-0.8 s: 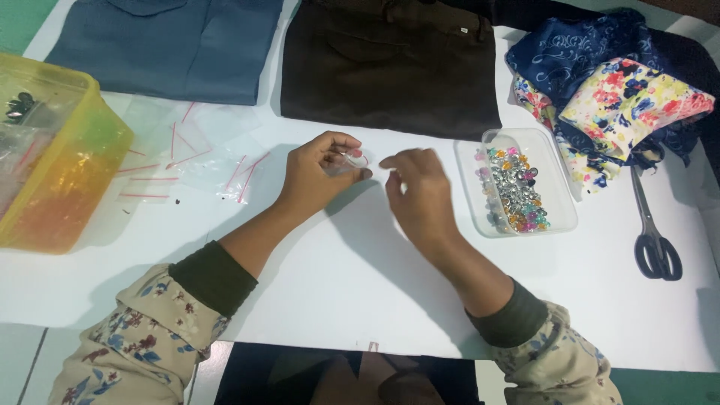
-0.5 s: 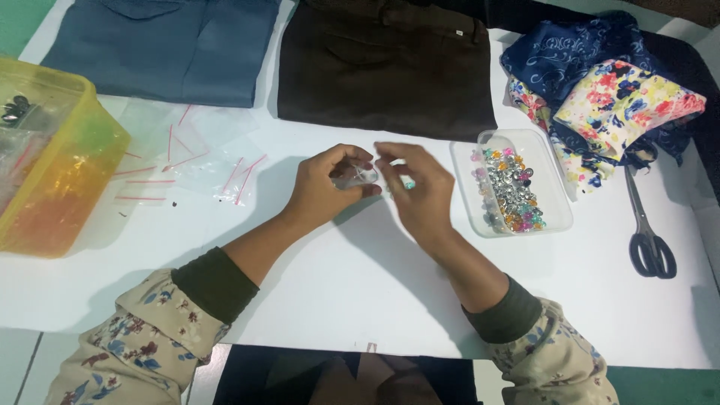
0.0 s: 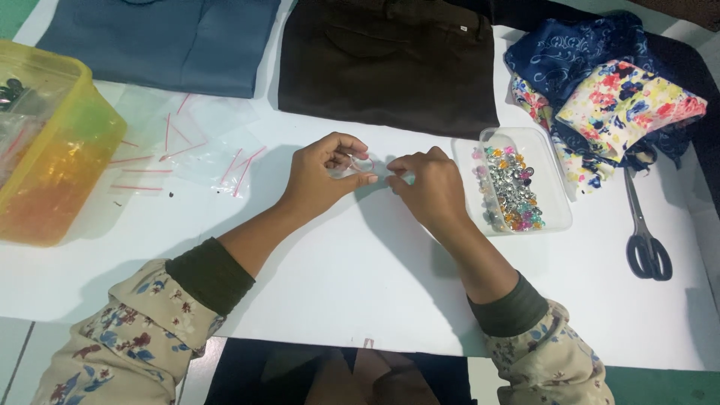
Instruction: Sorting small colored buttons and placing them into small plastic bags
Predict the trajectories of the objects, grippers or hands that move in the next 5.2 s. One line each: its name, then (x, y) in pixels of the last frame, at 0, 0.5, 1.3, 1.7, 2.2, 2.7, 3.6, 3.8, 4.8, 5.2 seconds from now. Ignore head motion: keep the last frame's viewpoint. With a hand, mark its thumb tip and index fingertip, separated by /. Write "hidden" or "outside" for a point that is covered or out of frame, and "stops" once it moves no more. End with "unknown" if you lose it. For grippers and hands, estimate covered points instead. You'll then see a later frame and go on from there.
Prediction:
left hand: (375, 178)/(364, 152) (381, 177)/(366, 156) (375, 178)/(362, 154) (377, 185)/(365, 159) (389, 189)/(375, 157) (383, 186)/(371, 146) (382, 185)/(370, 143) (381, 183)/(368, 141) (375, 186)/(370, 142) (370, 162)/(366, 135)
right hand: (396, 179)/(392, 168) (390, 153)/(393, 132) (396, 194)/(388, 186) (393, 183)/(390, 169) (398, 154)/(401, 148) (412, 181)/(411, 170) (418, 190)/(411, 180) (417, 188)/(410, 182) (368, 182)/(375, 168) (385, 168)/(379, 160)

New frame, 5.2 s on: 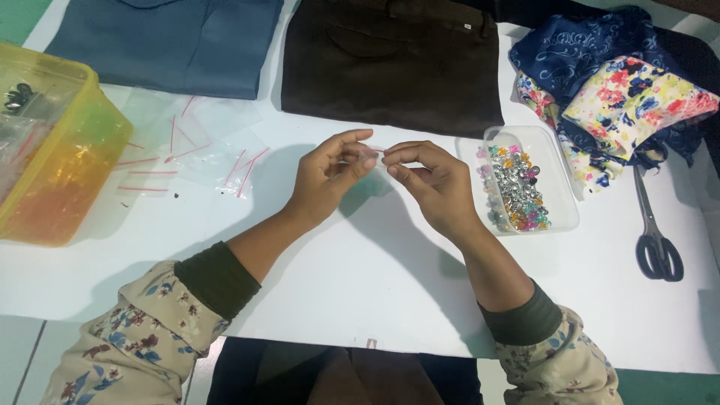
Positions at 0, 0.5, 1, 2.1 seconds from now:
small clear zip bag of green buttons: (370, 171) (355, 189) (246, 186) (64, 126)
left hand: (374, 161)/(370, 134) (361, 152)/(363, 150) (221, 171)/(221, 162) (21, 134)/(57, 124)
right hand: (390, 167)/(384, 159) (359, 175)/(361, 156) (261, 189)/(259, 184) (42, 68)/(2, 56)

